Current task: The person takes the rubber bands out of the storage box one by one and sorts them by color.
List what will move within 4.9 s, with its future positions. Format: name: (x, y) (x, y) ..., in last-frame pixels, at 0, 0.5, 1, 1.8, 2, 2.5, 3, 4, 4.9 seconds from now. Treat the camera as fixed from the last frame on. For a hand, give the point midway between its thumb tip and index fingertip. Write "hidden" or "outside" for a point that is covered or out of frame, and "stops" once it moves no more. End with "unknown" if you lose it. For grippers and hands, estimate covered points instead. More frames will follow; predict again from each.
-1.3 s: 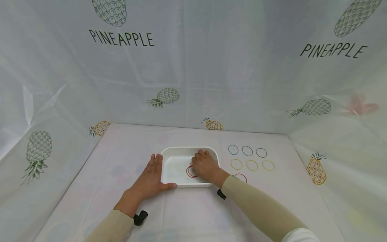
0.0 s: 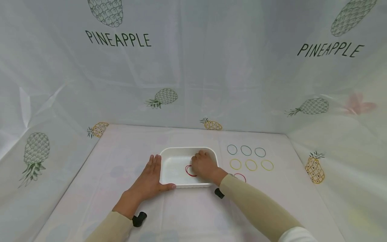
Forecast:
red rubber band: (192, 170) (193, 169) (195, 166) (210, 158) (220, 159) (247, 167) (256, 179) stops
right hand: (197, 167) (199, 164) (200, 162) (218, 154) (229, 154) (256, 163) (266, 177) (238, 158) (191, 167)

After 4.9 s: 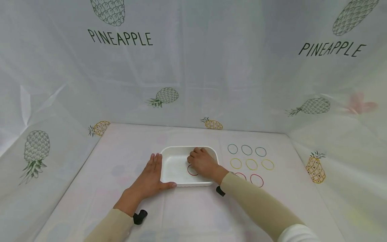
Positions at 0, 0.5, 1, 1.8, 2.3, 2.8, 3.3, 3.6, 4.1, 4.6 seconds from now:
red rubber band: (193, 169) (192, 170) (190, 169) (190, 168) (193, 163) (204, 156) (227, 154) (250, 160) (275, 179) (278, 181)
right hand: (191, 166) (191, 166) (191, 164) (193, 162) (198, 158) (208, 151) (234, 150) (259, 156) (283, 175) (286, 178)

